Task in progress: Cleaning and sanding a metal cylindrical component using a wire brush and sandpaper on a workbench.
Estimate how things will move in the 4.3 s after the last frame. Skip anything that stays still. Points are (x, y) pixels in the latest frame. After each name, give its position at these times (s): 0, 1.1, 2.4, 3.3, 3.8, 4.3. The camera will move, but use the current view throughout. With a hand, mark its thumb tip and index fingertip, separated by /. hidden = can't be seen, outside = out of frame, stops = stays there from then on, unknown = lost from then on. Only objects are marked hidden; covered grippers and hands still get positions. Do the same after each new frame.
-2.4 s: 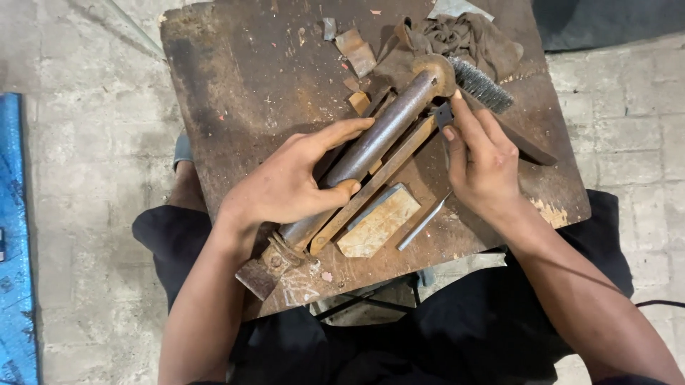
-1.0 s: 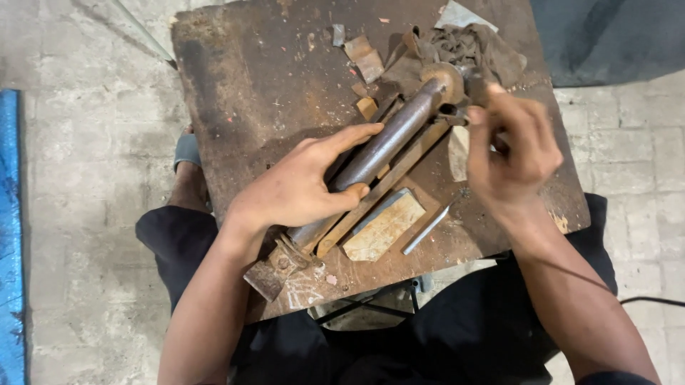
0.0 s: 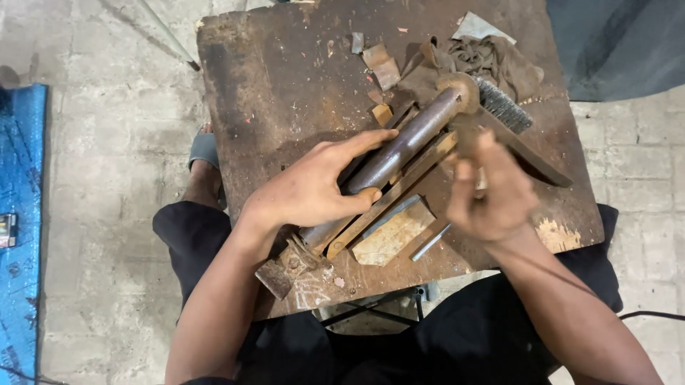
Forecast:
flat steel blade with a hole: (469, 144) (491, 168) (484, 177) stops
thin steel rod tool: (431, 243) (431, 243) (461, 116) (513, 121) (514, 86) (490, 114)
right hand: (471, 165)/(485, 150) (520, 158)/(527, 144) (478, 181)/(469, 165) (514, 165)/(509, 146) (524, 133)/(518, 147) (501, 142)/(497, 148)

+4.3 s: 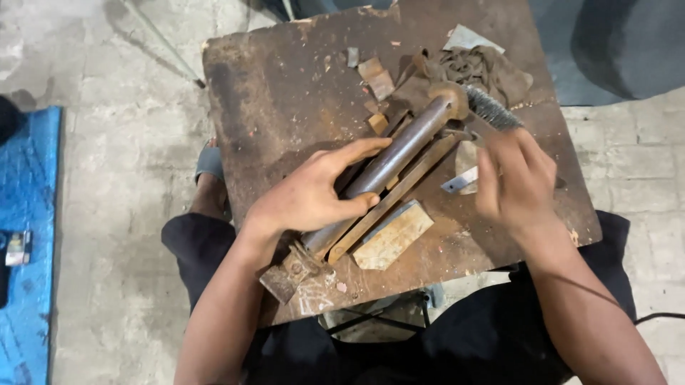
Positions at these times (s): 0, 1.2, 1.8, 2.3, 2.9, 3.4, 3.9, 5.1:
thin steel rod tool: (471, 123) (455, 108) (455, 105) (465, 96) (446, 114) (403, 152) (399, 236) (466, 119)
left hand: (376, 199)/(394, 144) (377, 197)/(393, 142) (376, 201)/(390, 142) (377, 203)/(391, 144) (376, 200)/(388, 143) (378, 205)/(384, 147) (309, 132)/(385, 141) (318, 135)/(382, 143)
right hand: (489, 148)/(486, 154) (464, 148)/(465, 169) (472, 144)/(473, 154) (465, 140)/(468, 138) (465, 155)/(478, 156) (425, 198)/(436, 198) (409, 246)/(423, 251) (462, 168)/(467, 173)

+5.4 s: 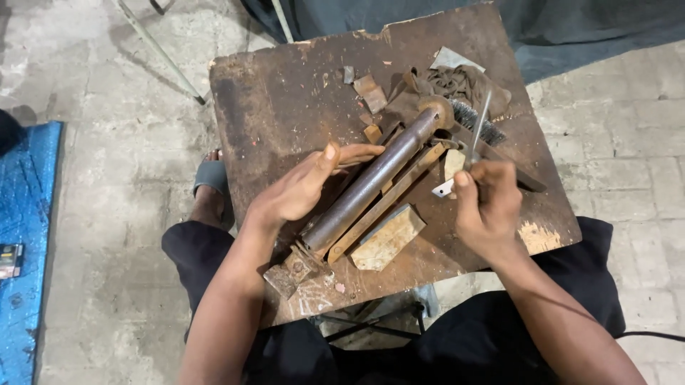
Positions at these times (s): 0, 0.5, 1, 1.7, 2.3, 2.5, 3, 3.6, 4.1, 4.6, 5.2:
thin steel rod tool: (478, 128) (460, 122) (464, 135) (463, 143) (452, 146) (451, 147) (502, 131) (496, 139) (446, 134) (450, 125) (469, 136)
left hand: (325, 139)/(378, 150) (327, 139)/(379, 149) (327, 138)/(380, 149) (332, 139)/(379, 149) (334, 143)/(380, 151) (346, 153)/(381, 152) (372, 188)/(381, 146) stops
right hand: (466, 171)/(471, 178) (462, 167)/(470, 172) (473, 177)/(482, 184) (463, 188)/(477, 194) (459, 187)/(470, 190) (455, 187)/(466, 172) (497, 177)/(482, 172) (493, 181)/(475, 181) (457, 172)/(454, 178) (456, 166)/(456, 170) (507, 168)/(500, 161)

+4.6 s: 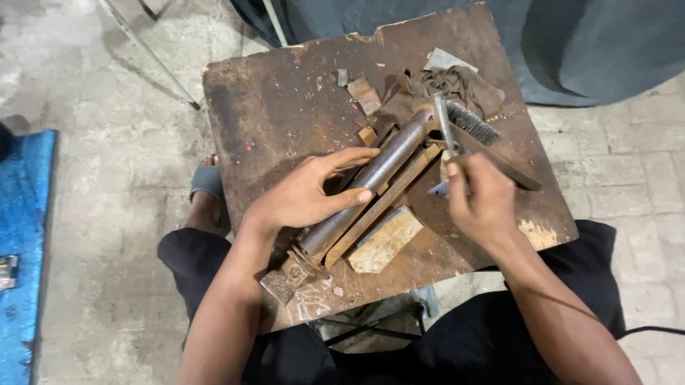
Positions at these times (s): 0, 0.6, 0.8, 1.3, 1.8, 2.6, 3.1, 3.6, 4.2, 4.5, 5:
thin steel rod tool: (444, 126) (463, 137) (469, 141) (439, 131) (444, 129) (453, 126) (531, 131) (464, 202) (487, 174) (481, 180) (456, 203)
right hand: (451, 168)/(451, 172) (501, 169)/(494, 162) (480, 169)/(470, 167) (444, 174)/(447, 175) (491, 186)/(476, 177) (471, 163)/(471, 170) (486, 151)/(485, 150) (435, 173)/(435, 175) (448, 155)/(445, 161) (435, 168)/(432, 174) (413, 181)/(413, 184)

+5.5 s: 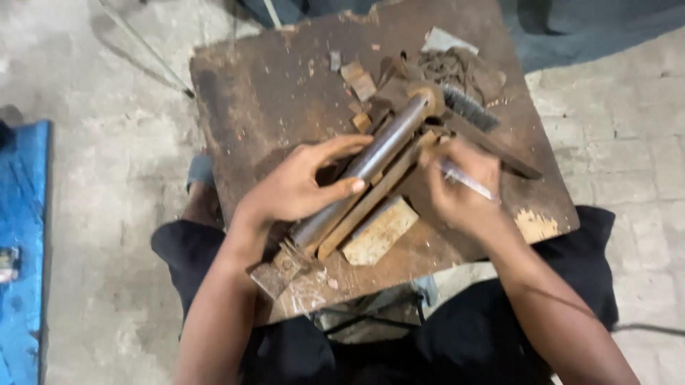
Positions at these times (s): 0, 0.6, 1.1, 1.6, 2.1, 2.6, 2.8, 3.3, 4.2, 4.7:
flat steel blade with a hole: (445, 170) (445, 170) (445, 170) (461, 162) (470, 132) (447, 124) (445, 124) (439, 125) (437, 118) (424, 121)
thin steel rod tool: (464, 180) (539, 143) (446, 187) (456, 215) stops
right hand: (427, 157)/(420, 161) (498, 110)/(497, 124) (435, 198)/(429, 193) (472, 169)/(459, 158) (470, 150)/(471, 147) (467, 140)/(457, 141) (467, 144)/(453, 147) (468, 136)/(450, 149) (468, 130)/(454, 134) (439, 129)/(440, 127)

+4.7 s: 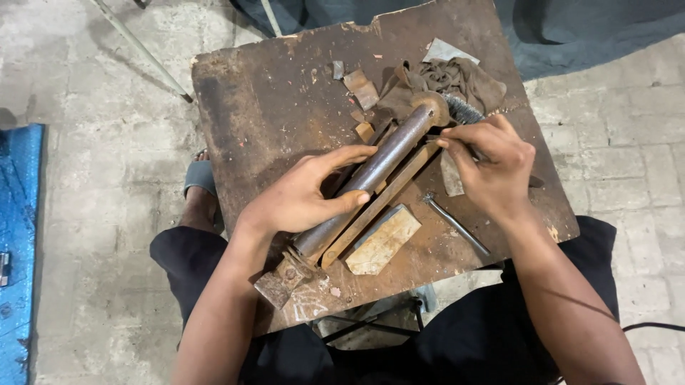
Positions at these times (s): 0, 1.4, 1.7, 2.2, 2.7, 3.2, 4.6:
flat steel blade with a hole: (437, 137) (433, 126) (435, 129) (436, 128) (443, 133) (436, 137) (423, 133)
right hand: (443, 139)/(444, 138) (434, 129)/(434, 118) (441, 132)/(440, 124) (438, 129)/(441, 114) (456, 131)/(460, 121) (447, 134)/(444, 130) (433, 132)/(428, 125)

